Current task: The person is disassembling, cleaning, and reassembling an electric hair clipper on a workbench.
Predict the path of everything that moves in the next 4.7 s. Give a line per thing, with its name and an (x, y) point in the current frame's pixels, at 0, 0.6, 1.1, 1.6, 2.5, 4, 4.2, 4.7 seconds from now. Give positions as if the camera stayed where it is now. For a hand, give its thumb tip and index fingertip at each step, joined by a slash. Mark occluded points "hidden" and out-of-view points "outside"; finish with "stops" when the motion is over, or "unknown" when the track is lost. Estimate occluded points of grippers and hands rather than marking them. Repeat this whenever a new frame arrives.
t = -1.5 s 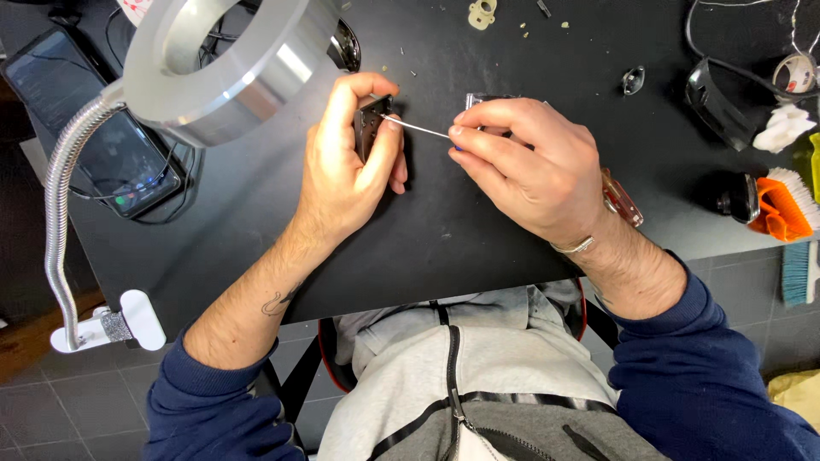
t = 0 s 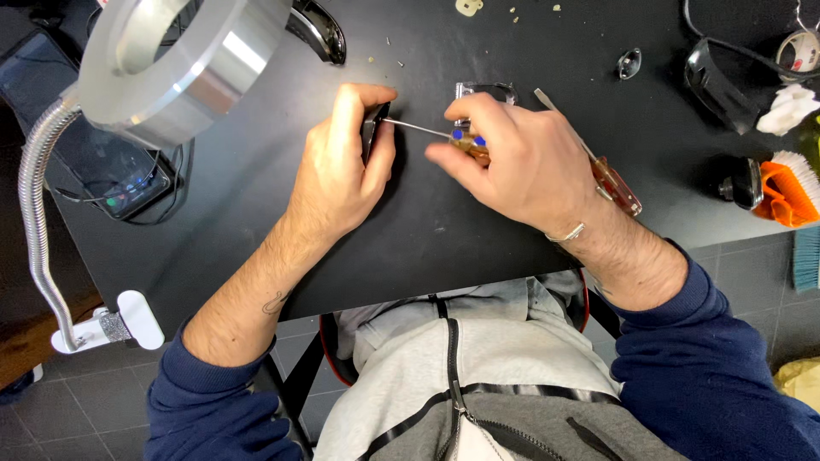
blue and amber handled screwdriver: (459, 138) (459, 143) (457, 138) (459, 133) (439, 137) (454, 155) (398, 138) (459, 148)
left hand: (380, 126)/(387, 99) (382, 128)/(387, 103) (381, 127)/(386, 100) (382, 129)/(388, 104) (386, 139)/(390, 105) (375, 135)/(394, 113) (379, 127)/(396, 112) (352, 121)/(393, 100)
right hand: (443, 141)/(465, 135) (448, 140)/(469, 132) (445, 140)/(470, 134) (442, 141)/(471, 132) (444, 135)/(438, 130) (433, 164)/(410, 139) (430, 160)/(405, 139) (443, 169)/(423, 129)

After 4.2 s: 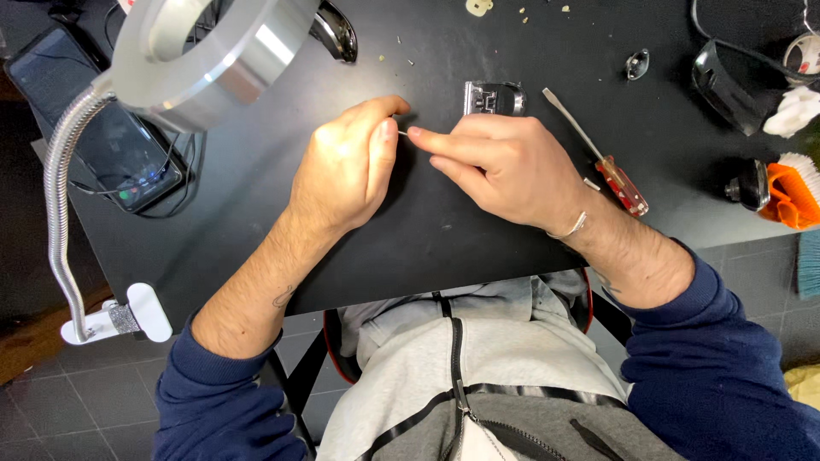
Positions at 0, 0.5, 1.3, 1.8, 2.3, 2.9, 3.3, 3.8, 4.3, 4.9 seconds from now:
black plastic clipper head housing: hidden (383, 120) (415, 125) (429, 139) (441, 165) (470, 215) (477, 231) (473, 229) (469, 246) (471, 227)
blue and amber handled screwdriver: (405, 134) (464, 144) (647, 140) stops
orange scrub brush with white bristles: (791, 192) (791, 192) (791, 192) (801, 188) (815, 183) (589, 217) (497, 249) (494, 245) (509, 284) (497, 249)
left hand: (387, 124)/(403, 110) (361, 116)/(401, 96) (405, 113)/(426, 89) (415, 143)/(438, 97) (416, 161)/(466, 119) (450, 239)/(486, 184) (463, 261)/(502, 198) (461, 260)/(498, 204) (451, 270)/(494, 203) (451, 251)/(488, 195)
right hand: (436, 157)/(411, 136) (449, 165)/(430, 126) (648, 150)/(656, 135) (817, 208)/outside (812, 209)/outside (585, 255)/(611, 230) (501, 281)/(512, 267) (488, 283)/(504, 266) (511, 309)/(520, 306) (511, 273)/(527, 274)

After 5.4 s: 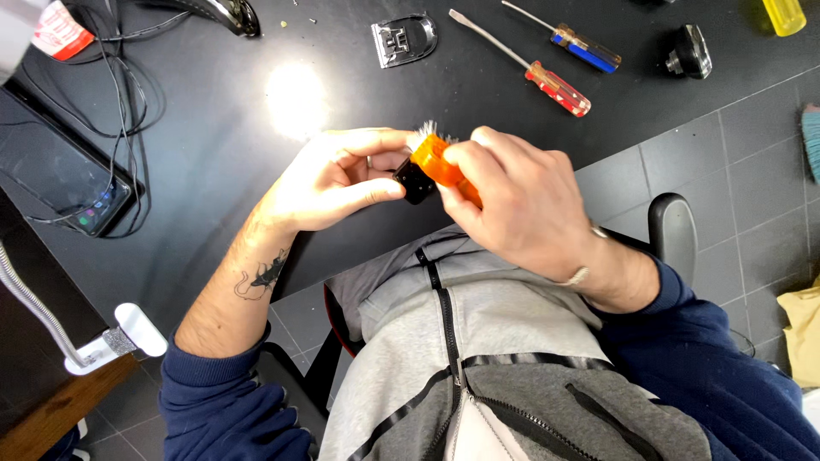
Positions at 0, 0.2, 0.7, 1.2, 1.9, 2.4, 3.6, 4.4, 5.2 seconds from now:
black plastic clipper head housing: (414, 181) (375, 146) (394, 155) (390, 167) (389, 167) (399, 146) (409, 147) (402, 160) hidden
orange scrub brush with white bristles: (439, 160) (462, 201) (417, 174) (433, 170) (459, 101) (414, 160) (424, 155) (496, 101) (403, 189)
left hand: (398, 190)/(417, 136) (360, 142)/(403, 111) (380, 138)/(413, 148) (383, 145)/(409, 163) (385, 140)/(404, 164) (387, 141)/(399, 162) (394, 141)/(406, 152) (392, 137)/(399, 158) (393, 146)/(414, 155)
right hand: (449, 177)/(466, 172) (469, 208)/(476, 202) (398, 218)/(429, 175) (413, 197)/(435, 177) (425, 146)/(435, 134) (399, 193)/(419, 188) (407, 180)/(425, 184) (462, 128)/(485, 126) (391, 223)/(403, 216)

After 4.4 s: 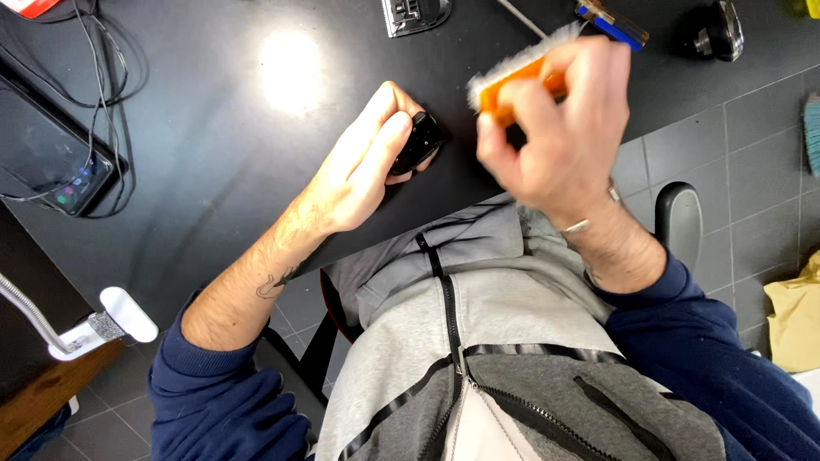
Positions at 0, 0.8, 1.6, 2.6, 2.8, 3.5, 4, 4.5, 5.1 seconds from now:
black plastic clipper head housing: (418, 142) hidden (422, 153) (426, 128) (425, 135) (420, 137) (422, 136) (428, 134) (435, 149)
orange scrub brush with white bristles: (523, 78) (416, 174) (514, 44) (413, 173) (480, 94) (500, 147) (487, 147) (507, 120) (482, 133)
left hand: (408, 116)/(413, 139) (408, 126)/(428, 137) (411, 128)/(424, 147) (407, 118)/(421, 122) (412, 125)/(419, 131) (398, 117)/(428, 115) (405, 115)/(446, 111) (423, 149)/(429, 95) (445, 174)/(448, 128)
right hand: (483, 108)/(508, 106) (401, 210)/(414, 203) (467, 111)/(485, 112) (392, 201)/(418, 206) (444, 131)/(466, 136) (484, 207)/(499, 181) (463, 201)/(484, 179) (475, 168)/(499, 154) (444, 174)/(473, 159)

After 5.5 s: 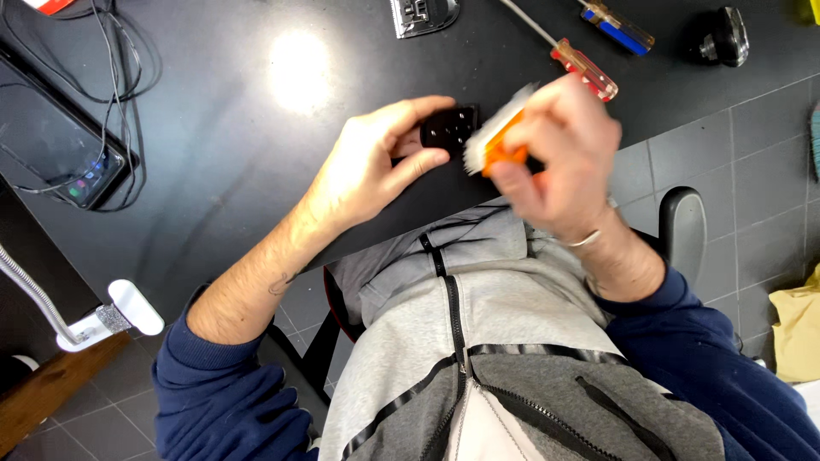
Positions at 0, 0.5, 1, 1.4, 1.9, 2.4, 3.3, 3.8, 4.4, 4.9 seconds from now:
black plastic clipper head housing: (450, 129) (451, 129) (445, 121) (445, 124) (441, 126) (436, 118) (443, 141) (429, 108) (440, 132) (422, 99)
orange scrub brush with white bristles: (504, 133) (536, 102) (530, 99) (512, 99) (489, 122) (465, 150) (492, 124) (471, 160) (475, 122) (486, 143)
left hand: (446, 153)/(450, 106) (446, 155)/(451, 102) (442, 151)/(440, 99) (446, 158)/(444, 102) (437, 142)/(439, 107) (431, 137)/(452, 93) (449, 162)/(461, 108) (410, 114)/(438, 74) (442, 151)/(458, 104) (404, 113)/(427, 63)
right hand: (498, 160)/(506, 148) (515, 107)/(541, 116) (487, 111)/(518, 124) (467, 124)/(503, 125) (496, 139)/(503, 120) (465, 159)/(476, 161) (505, 126)/(492, 115) (482, 165)/(482, 183) (475, 142)/(491, 146) (482, 138)/(505, 153)

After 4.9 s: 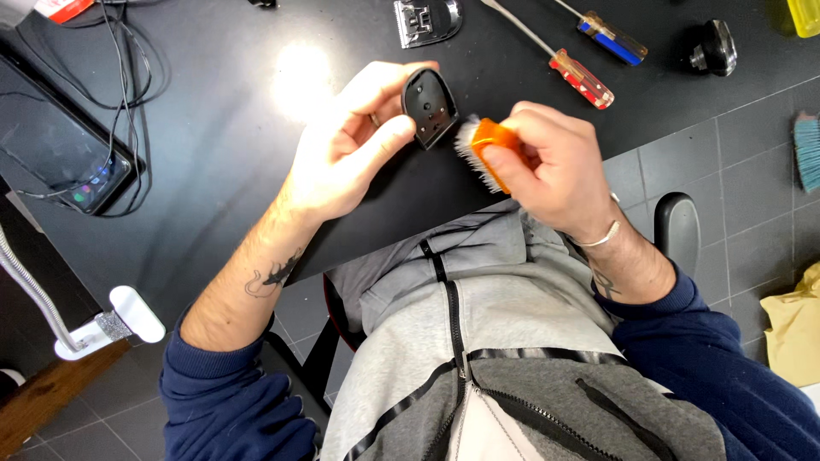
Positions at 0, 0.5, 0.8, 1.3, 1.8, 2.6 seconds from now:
black plastic clipper head housing: (429, 108) (446, 156) (443, 155) (449, 154) (427, 117) (407, 110)
orange scrub brush with white bristles: (488, 150) (476, 136) (474, 142) (490, 130) (461, 143) (569, 119)
left hand: (412, 120)/(434, 73) (453, 172)/(466, 126) (452, 173)/(464, 121) (458, 176)/(469, 128) (433, 146)/(438, 94) (379, 105)/(428, 75)
right hand: (485, 145)/(506, 160) (487, 134)/(486, 153) (491, 131)/(481, 148) (520, 127)/(499, 129) (464, 140)/(475, 155) (568, 126)/(578, 135)

